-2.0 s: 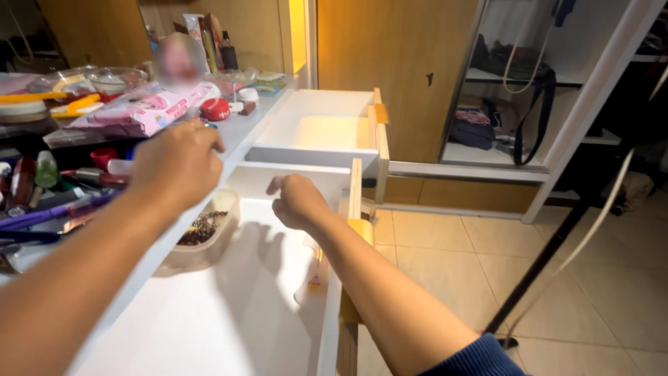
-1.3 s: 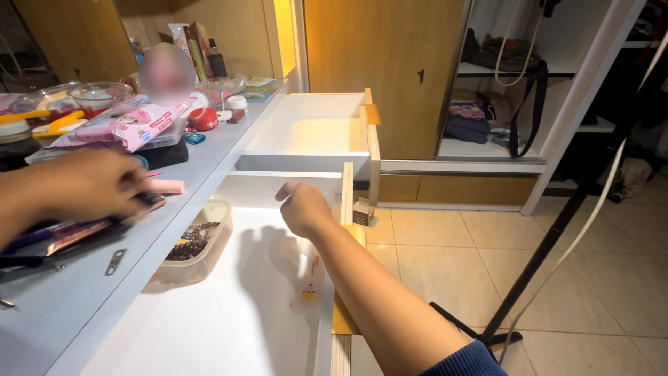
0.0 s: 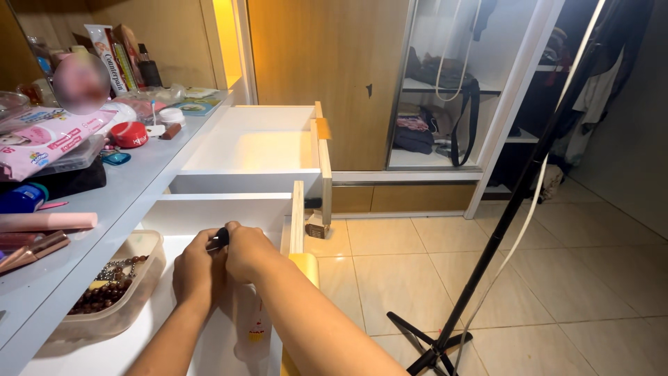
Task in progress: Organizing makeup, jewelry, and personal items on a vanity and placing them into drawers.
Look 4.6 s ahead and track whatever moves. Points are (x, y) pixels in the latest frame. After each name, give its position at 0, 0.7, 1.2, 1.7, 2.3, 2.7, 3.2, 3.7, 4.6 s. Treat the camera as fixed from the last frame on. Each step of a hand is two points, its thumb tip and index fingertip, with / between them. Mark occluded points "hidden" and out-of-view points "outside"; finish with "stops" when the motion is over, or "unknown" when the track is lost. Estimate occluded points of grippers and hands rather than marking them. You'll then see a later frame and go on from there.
small black cosmetic bottle: (219, 239) (220, 241) (220, 241) (219, 243) (217, 244) (217, 245) (188, 232) (178, 226) (196, 213)
left hand: (231, 246)/(222, 237) (228, 249)/(223, 238) (228, 249)/(223, 238) (225, 252)/(216, 232) (222, 247)/(222, 236) (226, 246)/(222, 236) (195, 235)/(187, 227) (182, 236)/(176, 222) (188, 239)/(172, 215)
right hand: (233, 252)/(230, 223) (233, 255)/(230, 228) (231, 255)/(231, 229) (243, 266)/(218, 229) (234, 258)/(218, 230) (233, 257)/(219, 232) (238, 258)/(228, 225) (186, 241)/(177, 212) (194, 215)/(199, 207)

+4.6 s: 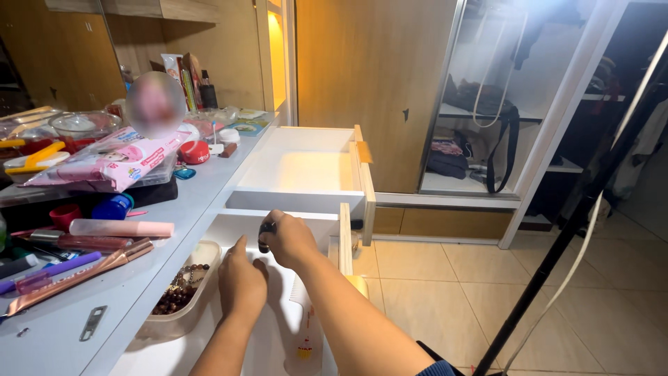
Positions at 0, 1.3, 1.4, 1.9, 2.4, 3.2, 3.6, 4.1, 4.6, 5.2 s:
small black cosmetic bottle: (266, 234) (290, 214) (292, 213) (280, 234) hidden hidden hidden hidden hidden (282, 244)
pale pink cosmetic tube: (122, 228) (233, 163) (253, 172) (254, 226) (267, 236) (272, 234) (271, 234) (270, 235) (265, 231) (266, 239)
left hand: (258, 258)/(244, 234) (240, 178)/(236, 166) (265, 187)/(259, 176) (271, 231)/(266, 224) (281, 234)/(272, 241) (288, 250)/(278, 249) (286, 252)/(279, 250) (286, 252)/(279, 252) (280, 244)/(274, 245) (275, 250)/(270, 243)
right hand: (265, 236)/(268, 228) (284, 219)/(292, 215) (285, 220)/(293, 214) (281, 241)/(285, 235) (286, 249)/(284, 245) (293, 248)/(288, 244) (292, 248)/(288, 244) (291, 248)/(286, 246) (284, 243)/(286, 233) (289, 248)/(286, 233)

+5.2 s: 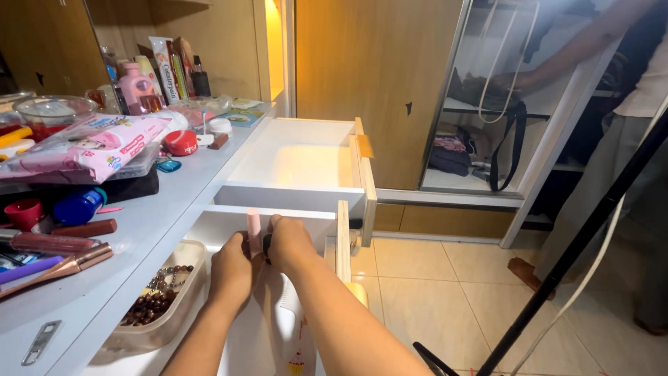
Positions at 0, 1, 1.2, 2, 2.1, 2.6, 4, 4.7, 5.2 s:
small black cosmetic bottle: (267, 244) (266, 244) (266, 243) (272, 237) (272, 237) hidden hidden (252, 235) (242, 224)
pale pink cosmetic tube: (255, 234) (253, 236) (254, 234) (253, 229) (261, 230) (265, 236) (245, 239) (229, 232) (223, 216)
left hand: (259, 251)/(254, 243) (258, 259)/(254, 245) (258, 257)/(254, 245) (261, 237)/(254, 233) (266, 238)/(261, 233) (271, 249)/(269, 247) (266, 251)/(254, 240) (241, 254)/(238, 247) (225, 242)/(222, 222)
right hand: (275, 248)/(273, 232) (275, 253)/(271, 238) (275, 253)/(272, 237) (285, 242)/(279, 235) (284, 245)/(280, 237) (279, 241)/(277, 237) (275, 245)/(273, 239) (236, 249)/(248, 236) (222, 244)/(223, 231)

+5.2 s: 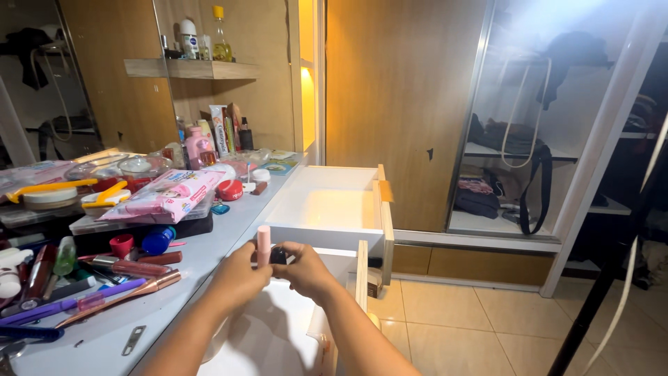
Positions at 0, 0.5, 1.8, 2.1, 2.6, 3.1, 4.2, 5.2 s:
small black cosmetic bottle: (278, 256) (240, 236) (99, 304) stops
pale pink cosmetic tube: (263, 249) (221, 219) (74, 274) stops
clear plastic compartment box: (146, 217) (146, 217) (146, 217) (146, 217) (134, 215) (207, 196) (273, 271) outside
pink baby wipes pack: (169, 195) (169, 195) (169, 195) (169, 190) (179, 187) (169, 188) (155, 205) (155, 205)
left hand: (268, 267)/(265, 252) (215, 238)/(206, 230) (128, 199)/(119, 185) (171, 213)/(137, 189) (173, 209)/(152, 181) (149, 212)/(153, 191) (256, 232)/(262, 216) outside
right hand: (266, 268)/(266, 259) (211, 253)/(219, 234) (161, 217)/(166, 215) (189, 210)/(192, 223) (192, 202)/(195, 207) (242, 185)/(247, 191) (342, 228)/(331, 227) outside

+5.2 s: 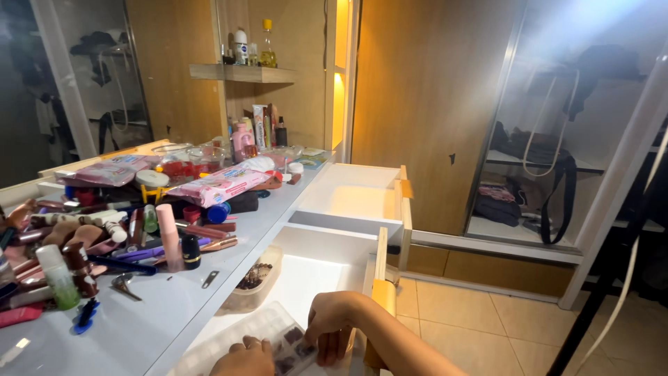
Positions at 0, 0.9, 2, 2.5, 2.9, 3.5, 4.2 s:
clear plastic compartment box: (256, 345) (216, 348) (211, 348) (235, 345) stops
left hand: (263, 364)/(259, 339) outside/(223, 337) outside/(240, 330) (285, 268)/(286, 245) (290, 256)/(284, 238) (300, 219)/(297, 203) (284, 203)/(281, 191)
right hand: (310, 343)/(318, 346) (280, 330)/(278, 321) (291, 309)/(287, 304) (319, 269)/(320, 257) (323, 267)/(326, 249) (308, 237)/(318, 221) (322, 210)/(319, 210)

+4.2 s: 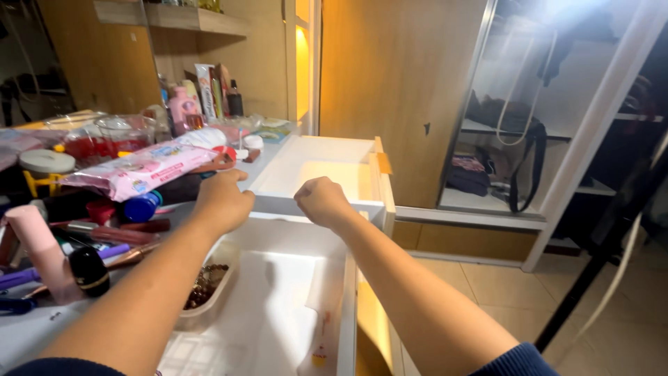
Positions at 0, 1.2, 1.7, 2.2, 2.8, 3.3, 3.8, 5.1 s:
pink baby wipes pack: (141, 170) (139, 149) (170, 149) (210, 114) (277, 162) (282, 161) (283, 169) outside
left hand: (247, 192)/(243, 175) (205, 147)/(206, 135) (182, 157)/(184, 148) (214, 132)/(221, 122) (257, 185)/(274, 158) (241, 188)/(236, 161) (251, 175)/(229, 159) outside
right hand: (303, 201)/(299, 200) (293, 181)/(289, 180) (289, 178)/(283, 177) (302, 163)/(295, 164) (307, 169)/(303, 157) (322, 166)/(313, 158) (338, 168)/(330, 170) outside

